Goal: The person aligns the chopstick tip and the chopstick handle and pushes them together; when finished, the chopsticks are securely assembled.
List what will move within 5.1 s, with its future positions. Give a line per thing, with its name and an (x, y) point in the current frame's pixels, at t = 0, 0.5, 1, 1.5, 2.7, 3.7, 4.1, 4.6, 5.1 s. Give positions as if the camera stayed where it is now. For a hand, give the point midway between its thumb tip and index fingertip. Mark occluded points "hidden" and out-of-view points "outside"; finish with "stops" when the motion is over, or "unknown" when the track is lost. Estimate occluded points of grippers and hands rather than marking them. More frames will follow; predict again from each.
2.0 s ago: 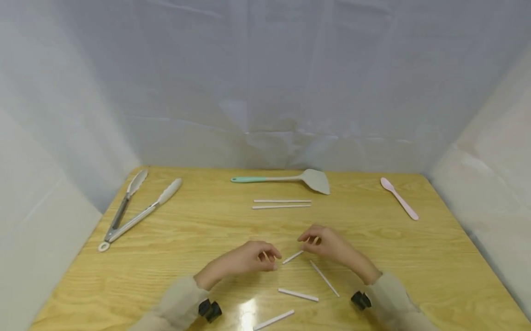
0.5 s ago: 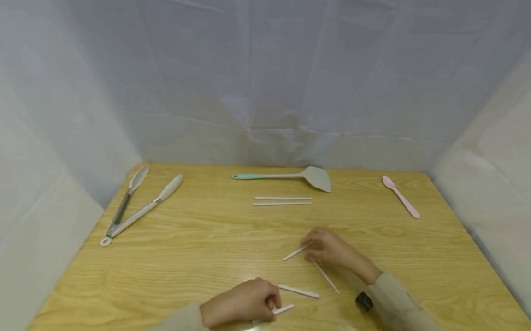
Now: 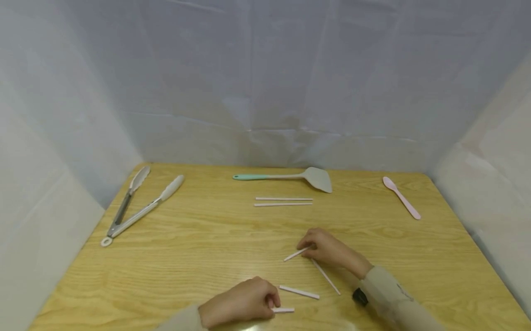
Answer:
pale pink chopstick handle: (275, 311) (270, 278) (267, 247) (267, 233) (266, 228) (263, 229) (265, 230) stops
pale pink chopstick tip: (300, 251) (300, 252) (305, 235) (306, 230) stops
left hand: (269, 307) (264, 277) (263, 247) (263, 233) (264, 226) (265, 228) stops
right hand: (292, 249) (293, 249) (298, 234) (301, 230) (304, 228) (298, 227) stops

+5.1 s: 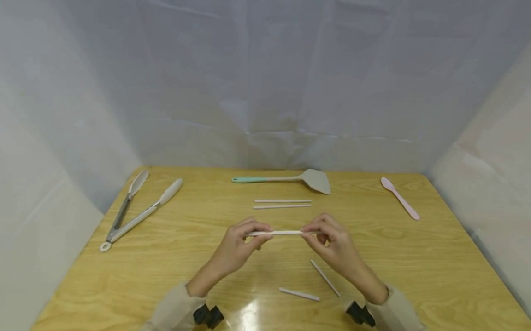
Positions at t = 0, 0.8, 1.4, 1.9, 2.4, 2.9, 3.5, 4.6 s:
pale pink chopstick handle: (265, 234) (264, 226) (263, 221) (265, 218) (268, 220) stops
pale pink chopstick tip: (302, 233) (301, 224) (299, 220) stops
left hand: (265, 232) (265, 225) (254, 220) (255, 217) (257, 220) stops
right hand: (293, 231) (294, 223) (305, 220) (305, 215) (303, 216) stops

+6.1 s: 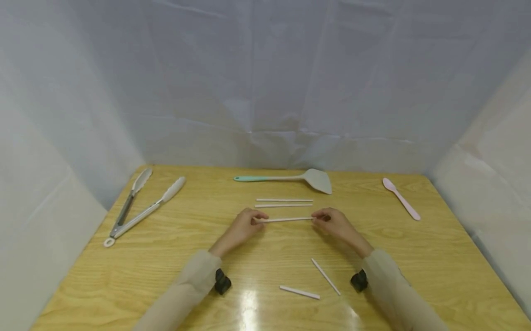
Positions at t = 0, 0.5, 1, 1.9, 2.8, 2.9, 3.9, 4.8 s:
pale pink chopstick handle: (300, 292) (300, 292) (300, 292) (301, 291) (298, 269) (297, 267) (292, 271) (287, 243)
pale pink chopstick tip: (326, 277) (326, 277) (326, 277) (324, 269) (327, 258) (327, 257) (324, 258) (327, 242)
left hand: (261, 220) (277, 242) (293, 279) (291, 286) (292, 269) (292, 268) (288, 270) (286, 241)
right hand: (304, 216) (308, 228) (306, 253) (311, 266) (312, 254) (312, 254) (308, 254) (312, 240)

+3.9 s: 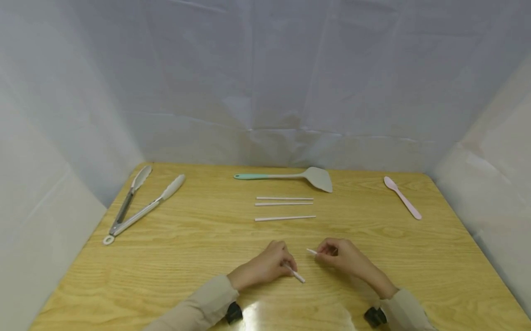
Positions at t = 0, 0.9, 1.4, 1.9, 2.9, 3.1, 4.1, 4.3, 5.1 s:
pale pink chopstick handle: (292, 270) (286, 242) (285, 238) (285, 234) (282, 239) (280, 239) (273, 228) stops
pale pink chopstick tip: (324, 257) (327, 242) (325, 240) (324, 239) (318, 243) (317, 242) (311, 226) (310, 225) (304, 223)
left hand: (287, 269) (285, 240) (284, 237) (286, 232) (282, 237) (282, 238) (269, 226) (265, 226) (259, 225)
right hand: (308, 253) (312, 239) (311, 238) (308, 237) (300, 242) (299, 243) (310, 226) (311, 224) (304, 221)

